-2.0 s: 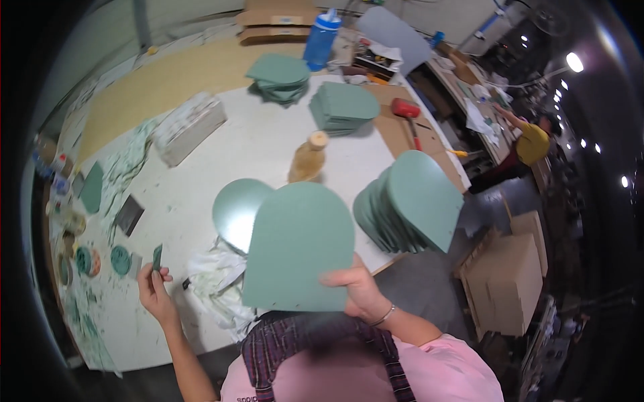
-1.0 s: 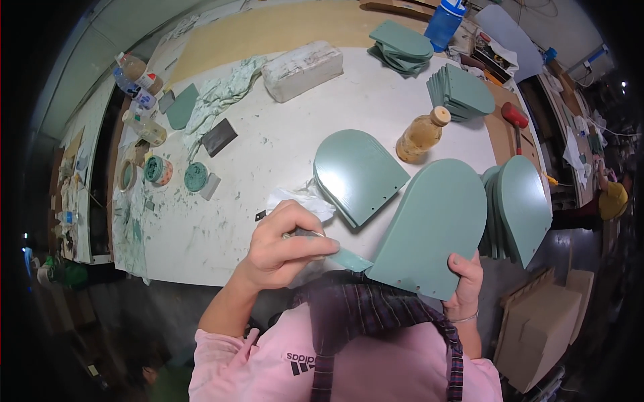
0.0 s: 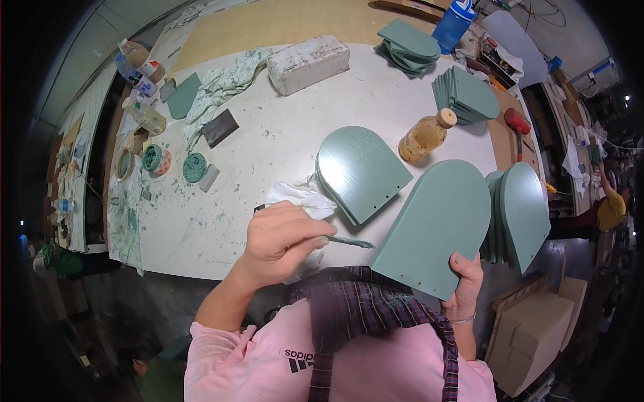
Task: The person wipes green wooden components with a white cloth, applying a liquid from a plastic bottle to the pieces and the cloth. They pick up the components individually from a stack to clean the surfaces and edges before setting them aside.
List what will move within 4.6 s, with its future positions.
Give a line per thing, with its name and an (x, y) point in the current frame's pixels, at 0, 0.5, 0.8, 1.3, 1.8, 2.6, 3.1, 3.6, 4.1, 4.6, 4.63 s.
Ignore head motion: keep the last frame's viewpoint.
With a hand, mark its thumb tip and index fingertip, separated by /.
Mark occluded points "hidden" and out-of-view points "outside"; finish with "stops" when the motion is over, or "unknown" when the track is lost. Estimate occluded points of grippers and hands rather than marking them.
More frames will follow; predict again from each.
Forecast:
green arched wooden panel: (435, 231) (443, 230) (443, 231) (445, 229) (447, 228) (432, 229) (399, 225) (389, 215) (402, 211) (439, 243) (438, 241)
white cloth: (302, 198) (302, 198) (302, 198) (302, 198) (302, 198) (302, 198) (302, 198) (302, 198) (353, 228) (308, 194) (308, 194)
putty-coated scraper blade: (347, 241) (349, 245) (351, 246) (355, 242) (357, 243) (345, 240) (228, 173) (190, 181) stops
left hand: (323, 242)/(332, 232) (328, 242)/(330, 238) (328, 241)/(331, 239) (330, 238)/(335, 240) (334, 238)/(336, 239) (322, 240)/(325, 234) (225, 180)/(228, 178) (235, 190)/(230, 179) (325, 237)/(341, 223) (428, 240)/(438, 183) (431, 222)/(436, 169)
right hand: (453, 256)/(453, 219) (457, 257)/(458, 220) (456, 258)/(460, 221) (457, 256)/(459, 219) (459, 254)/(461, 218) (447, 256)/(450, 218) (416, 253)/(426, 223) (407, 233)/(407, 214) (415, 239)/(409, 220) (417, 229)/(393, 230) (416, 234)/(390, 242)

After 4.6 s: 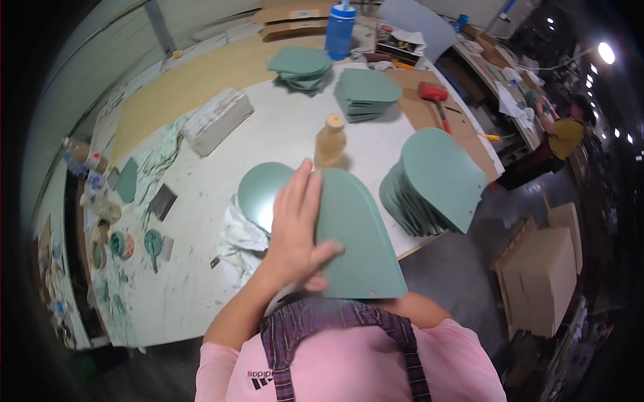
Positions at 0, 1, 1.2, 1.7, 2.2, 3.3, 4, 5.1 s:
green arched wooden panel: (352, 237) (315, 252) (311, 252) (311, 238) (288, 220) stops
white cloth: (241, 244) (241, 244) (241, 244) (241, 244) (223, 255) (232, 237) (241, 234) (248, 235)
plastic bottle of amber liquid: (330, 142) (330, 142) (330, 142) (330, 142) (330, 142) (330, 142) (324, 141) (292, 161)
left hand: (332, 223)/(320, 176) (236, 219)/(261, 226) (267, 229)/(274, 235) (250, 232)/(254, 239) (223, 256)/(222, 260) (229, 250)/(201, 221) (240, 212)/(239, 201) (241, 207)/(253, 195)
right hand: (333, 238)/(313, 253) (345, 236)/(324, 231) (343, 236)/(322, 230) (335, 229)/(324, 219) (310, 207)/(307, 180) (252, 247)/(247, 244) (317, 151)/(329, 126) (292, 171)/(271, 161)

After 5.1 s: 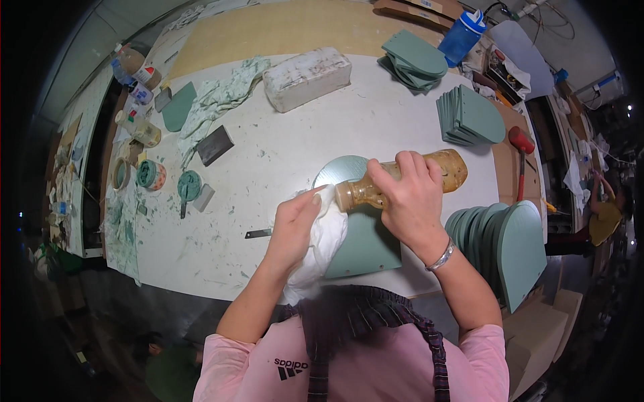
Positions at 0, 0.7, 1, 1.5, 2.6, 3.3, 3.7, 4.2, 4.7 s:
green arched wooden panel: (362, 236) (362, 236) (362, 236) (364, 230) (362, 230) (381, 261) (355, 269) (335, 270) (344, 266)
white cloth: (320, 239) (315, 239) (322, 237) (343, 217) (338, 232) (313, 263) (274, 270) (261, 239) (261, 239)
plastic bottle of amber liquid: (402, 180) (432, 152) (438, 171) (439, 176) stops
small gray sanding block: (203, 197) (203, 197) (203, 197) (203, 197) (203, 197) (203, 197) (203, 197) (207, 195) (242, 195)
left hand: (318, 199)/(334, 189) (314, 196)/(316, 183) (334, 201)/(339, 192) (342, 199)/(352, 195) (305, 232)/(312, 225) (320, 251)/(327, 242) (288, 231)/(288, 221) (208, 205)/(201, 198) (237, 211)/(229, 195)
right hand: (393, 186)/(377, 167) (417, 171)/(432, 140) (424, 175)/(448, 157) (378, 238)/(395, 221) (383, 235)/(391, 221) (411, 253)/(408, 258) (395, 256)/(392, 257) (368, 275)/(368, 258) (368, 281)/(366, 267)

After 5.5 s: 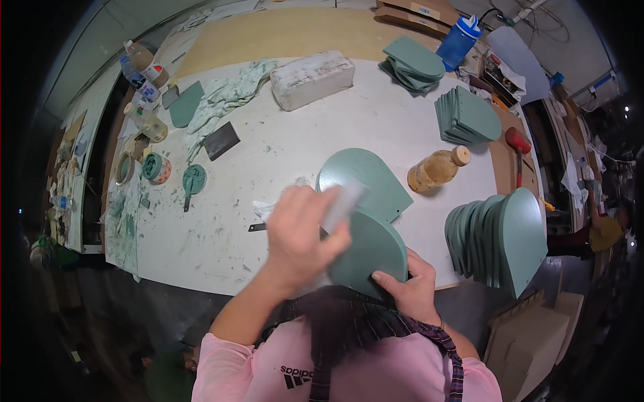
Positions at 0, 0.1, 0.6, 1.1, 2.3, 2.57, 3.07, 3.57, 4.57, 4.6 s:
green arched wooden panel: (366, 253) (365, 256) (381, 264) (371, 253) (401, 229) (410, 224) (406, 227) (383, 258) (539, 237) (538, 237)
white cloth: (270, 209) (270, 209) (270, 209) (270, 209) (270, 209) (270, 209) (270, 209) (348, 203) (305, 237) (306, 236)
small gray sanding block: (343, 206) (341, 211) (372, 215) (337, 198) (352, 243) (286, 221) (229, 171) stops
left hand: (346, 230)/(347, 201) (341, 230)/(342, 201) (360, 229)/(360, 202) (332, 208)/(325, 191) (326, 251)/(340, 229) (270, 231)/(274, 214) (280, 229)/(276, 203) (363, 239)/(386, 224) (296, 226)/(298, 217) (299, 226)/(300, 217)
right hand: (376, 273)/(379, 258) (375, 275)/(378, 260) (378, 278)/(379, 259) (387, 273)/(388, 256) (424, 235)/(415, 215) (433, 233)/(431, 211) (429, 238)/(427, 216) (390, 260)/(388, 241) (575, 222)/(572, 211) (572, 220)/(567, 212)

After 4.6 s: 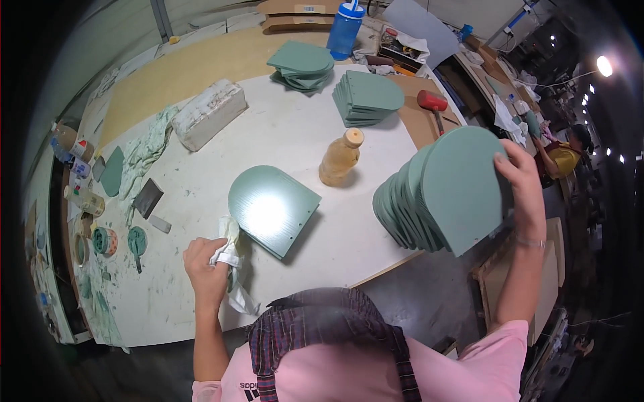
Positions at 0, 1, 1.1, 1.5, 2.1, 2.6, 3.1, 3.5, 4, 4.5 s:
green arched wooden panel: (273, 208) (285, 216) (276, 207) (304, 222) (295, 197) (297, 209) (276, 205) (269, 208) stops
white cloth: (230, 261) (247, 195) (225, 204) (287, 201) (262, 238) (234, 254) (268, 273) stops
plastic bottle of amber liquid: (340, 158) (340, 158) (340, 158) (340, 158) (340, 158) (340, 158) (340, 158) (340, 158) (341, 157) (340, 191)
left hand: (228, 254)/(226, 245) (249, 221)/(256, 202) (215, 213)/(217, 196) (291, 238)/(303, 203) (296, 253)/(302, 237) (240, 254)/(239, 242) (232, 255)/(232, 246) (235, 257)/(236, 255) (270, 275)/(267, 263) (262, 284)/(260, 283)
right hand: (494, 157)/(488, 151) (294, 208)/(303, 181) (300, 205)/(308, 180) (309, 206)/(307, 185) (318, 227)/(307, 203) (319, 228)/(312, 205) (294, 214)/(292, 195) (323, 216)/(329, 223) (332, 169)/(357, 145) (341, 202)/(354, 170)

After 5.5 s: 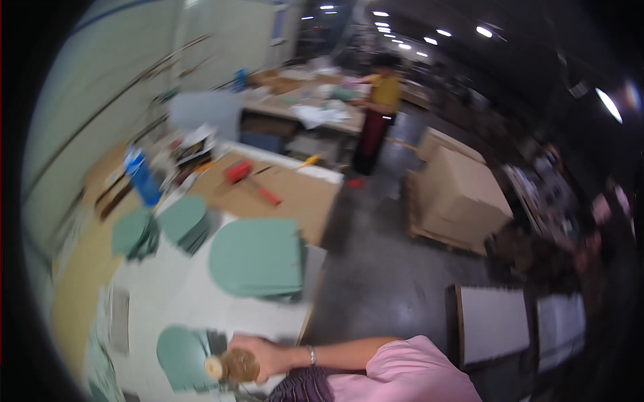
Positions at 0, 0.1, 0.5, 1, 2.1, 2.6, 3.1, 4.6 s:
white cloth: hidden hidden hidden hidden (254, 364) (248, 362) (242, 367) outside
plastic bottle of amber liquid: (234, 367) (243, 368) hidden hidden (277, 343) (275, 346) (262, 359) (217, 294)
left hand: outside (221, 399)/(223, 399) (238, 344)/(237, 341) (258, 331)/(255, 323) (237, 373)/(232, 355) (248, 375)/(243, 359) (248, 390)/(242, 375) (207, 399)/(196, 389)
right hand: (258, 383)/(231, 356) (263, 385)/(238, 356) (270, 382)/(263, 351) (278, 371)/(275, 348) (290, 355)/(285, 328) (293, 341)/(275, 329) (281, 348)/(265, 344) (234, 329)/(228, 308)

